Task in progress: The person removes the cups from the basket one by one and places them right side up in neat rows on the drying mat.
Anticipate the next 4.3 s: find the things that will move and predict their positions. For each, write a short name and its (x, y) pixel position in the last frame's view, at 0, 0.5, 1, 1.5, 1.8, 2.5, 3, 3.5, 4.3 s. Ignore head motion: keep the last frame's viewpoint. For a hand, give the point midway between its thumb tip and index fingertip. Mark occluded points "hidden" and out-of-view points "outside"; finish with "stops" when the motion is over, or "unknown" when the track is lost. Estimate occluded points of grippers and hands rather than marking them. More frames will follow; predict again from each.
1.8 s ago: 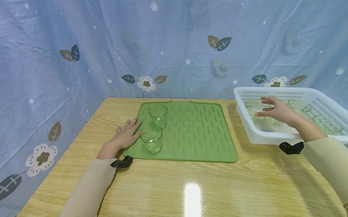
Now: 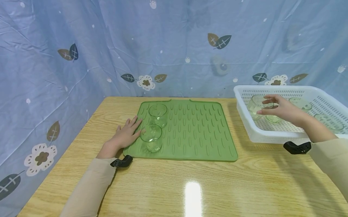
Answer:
clear green glass cup: (258, 105) (264, 102) (264, 98) (256, 98) (248, 100) (229, 103) (212, 104) (199, 106) (186, 112)
right hand: (264, 103) (269, 98) (270, 94) (260, 95) (248, 96) (225, 100) (209, 101) (196, 103) (183, 109)

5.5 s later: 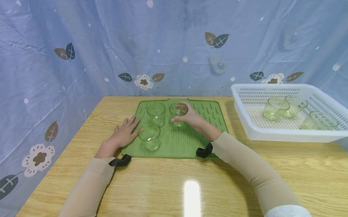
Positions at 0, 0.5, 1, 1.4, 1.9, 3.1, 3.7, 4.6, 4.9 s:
right hand: (175, 111) (176, 111) (177, 112) (179, 112) (184, 112) (217, 110) (243, 106) (280, 99) (288, 98)

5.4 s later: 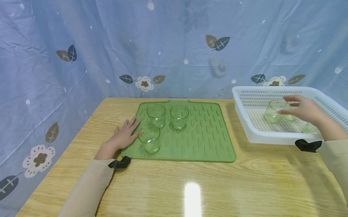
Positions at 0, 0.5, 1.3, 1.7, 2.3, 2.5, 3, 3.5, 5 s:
clear green glass cup: (276, 112) (276, 112) (274, 112) (273, 112) (272, 109) (275, 107) (279, 106) (281, 107) (255, 107)
right hand: (284, 104) (278, 105) (278, 109) (278, 109) (278, 104) (280, 102) (283, 100) (281, 100) (253, 104)

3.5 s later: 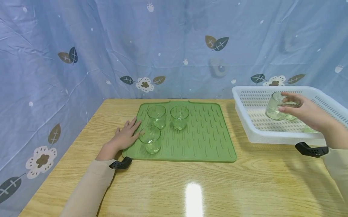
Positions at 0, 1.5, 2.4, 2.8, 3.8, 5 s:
clear green glass cup: (281, 106) (255, 107) (220, 123) (208, 126) (183, 138) (179, 139)
right hand: (281, 100) (253, 104) (216, 120) (204, 126) (179, 136) (177, 138)

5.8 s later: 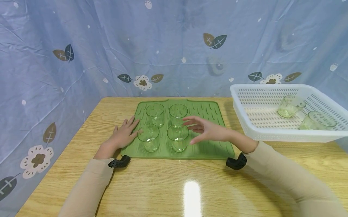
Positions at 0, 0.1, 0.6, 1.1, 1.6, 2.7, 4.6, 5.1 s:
right hand: (187, 131) (189, 130) (205, 121) (229, 113) (254, 106) (302, 97) unknown

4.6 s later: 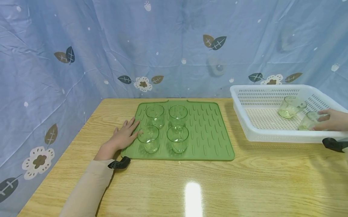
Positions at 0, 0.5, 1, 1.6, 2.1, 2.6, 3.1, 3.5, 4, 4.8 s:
clear green glass cup: hidden hidden hidden (315, 113) (313, 107) (303, 105) (288, 103) (276, 103) (258, 104) (228, 107)

